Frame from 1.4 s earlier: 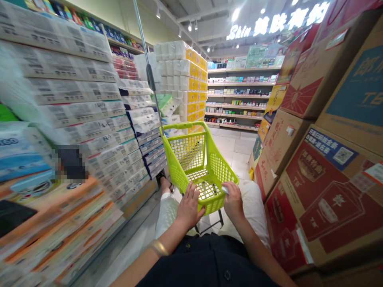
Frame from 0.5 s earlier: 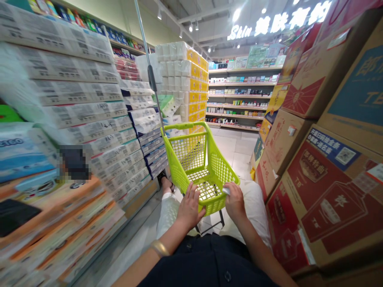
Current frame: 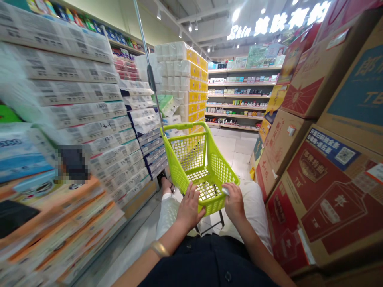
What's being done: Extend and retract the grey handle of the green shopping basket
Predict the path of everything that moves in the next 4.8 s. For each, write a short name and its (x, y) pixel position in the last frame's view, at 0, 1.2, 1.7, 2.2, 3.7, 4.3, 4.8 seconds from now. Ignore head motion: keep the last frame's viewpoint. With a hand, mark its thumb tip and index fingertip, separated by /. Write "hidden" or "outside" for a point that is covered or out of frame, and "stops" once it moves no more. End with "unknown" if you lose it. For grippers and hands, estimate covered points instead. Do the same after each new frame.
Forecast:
small white wipe: (226, 191) (218, 194) (220, 193) (224, 191) (226, 191) (222, 193) (226, 191)
right hand: (228, 197)/(220, 186) (223, 201)/(213, 189) (225, 200)/(215, 189) (228, 198)/(218, 188) (229, 196)/(220, 188) (226, 198)/(216, 190) (230, 196)/(221, 188)

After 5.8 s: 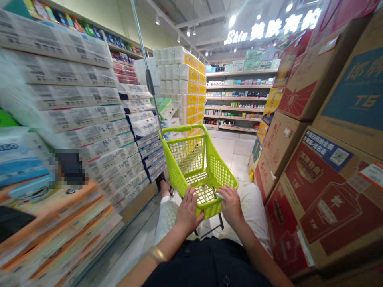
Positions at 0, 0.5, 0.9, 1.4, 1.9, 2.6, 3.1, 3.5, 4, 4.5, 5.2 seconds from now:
small white wipe: (220, 195) (218, 197) (207, 201) (211, 201) (212, 201) (211, 201) (206, 202) (216, 200) (219, 197) (219, 198) (215, 200)
right hand: (226, 201)/(215, 192) (224, 203)/(213, 195) (214, 208)/(201, 201) (218, 206)/(205, 199) (219, 206)/(207, 198) (218, 207)/(205, 200) (215, 209)/(202, 201) (220, 205)/(209, 197) (223, 203)/(213, 194) (222, 204)/(212, 194) (220, 206)/(208, 197)

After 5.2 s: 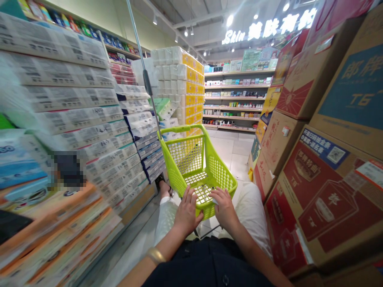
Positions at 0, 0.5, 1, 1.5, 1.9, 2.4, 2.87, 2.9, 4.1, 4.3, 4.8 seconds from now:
small green shopping cart: (195, 169) (195, 169) (195, 168) (198, 168) (201, 168) (202, 168) (202, 169) (202, 169) (202, 173) stops
small white wipe: (214, 200) (221, 196) (222, 196) (222, 195) (222, 196) (210, 203) (203, 208) (203, 207) (213, 198) (208, 209) (209, 204)
left hand: (199, 210)/(199, 198) (199, 210)/(200, 198) (198, 210)/(200, 197) (198, 208)/(200, 195) (198, 206)/(199, 194) (182, 203)/(187, 190) (188, 206)/(195, 189) (191, 207)/(199, 191) (196, 217)/(198, 210) stops
right hand: (219, 206)/(208, 197) (224, 201)/(214, 194) (227, 200)/(216, 195) (227, 200)/(217, 196) (227, 199)/(216, 195) (215, 209)/(203, 198) (209, 217)/(196, 200) (209, 216)/(196, 200) (210, 198)/(206, 194) (205, 208)/(199, 206) (206, 205)/(201, 205)

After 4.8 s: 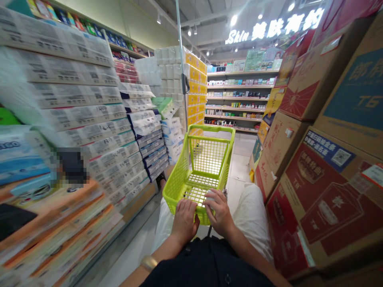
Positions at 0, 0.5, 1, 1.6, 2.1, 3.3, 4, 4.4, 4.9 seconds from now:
small white wipe: (210, 204) (211, 204) (211, 201) (210, 200) (211, 201) (208, 190) hidden hidden hidden
left hand: (194, 216)/(198, 209) (194, 216)/(197, 209) (194, 216)/(197, 209) (196, 217)/(197, 210) (209, 215)/(208, 212) (196, 211)/(189, 211) (196, 213)/(189, 214) stops
right hand: (207, 205)/(202, 204) (209, 206)/(202, 203) (208, 204)/(201, 201) (209, 203)/(202, 200) (212, 201)/(204, 197) (207, 191)/(202, 185) (197, 211)/(189, 207) (198, 209)/(189, 206) (196, 212)/(187, 209)

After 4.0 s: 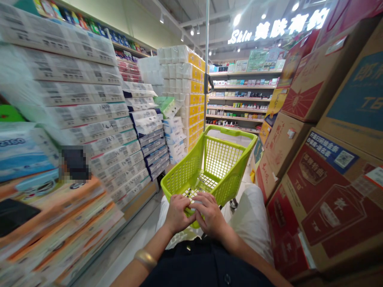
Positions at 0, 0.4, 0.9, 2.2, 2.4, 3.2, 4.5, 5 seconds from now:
small white wipe: hidden hidden hidden (202, 205) (206, 199) hidden (208, 194) (210, 195)
right hand: (198, 210)/(190, 206) (199, 208)/(190, 204) (197, 211)/(189, 208) (202, 203)/(196, 200) (206, 199)/(199, 195) (199, 209)/(192, 206) (209, 197)/(203, 192) (210, 197)/(204, 192)

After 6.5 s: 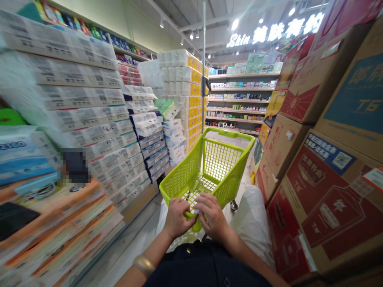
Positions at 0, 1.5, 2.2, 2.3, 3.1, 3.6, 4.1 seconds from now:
small white wipe: hidden (205, 200) (194, 208) (195, 206) (206, 199) (207, 199) (205, 202)
right hand: (201, 212)/(192, 207) (206, 204)/(199, 199) (198, 215)/(190, 213) (203, 207)/(195, 204) (209, 203)/(201, 196) stops

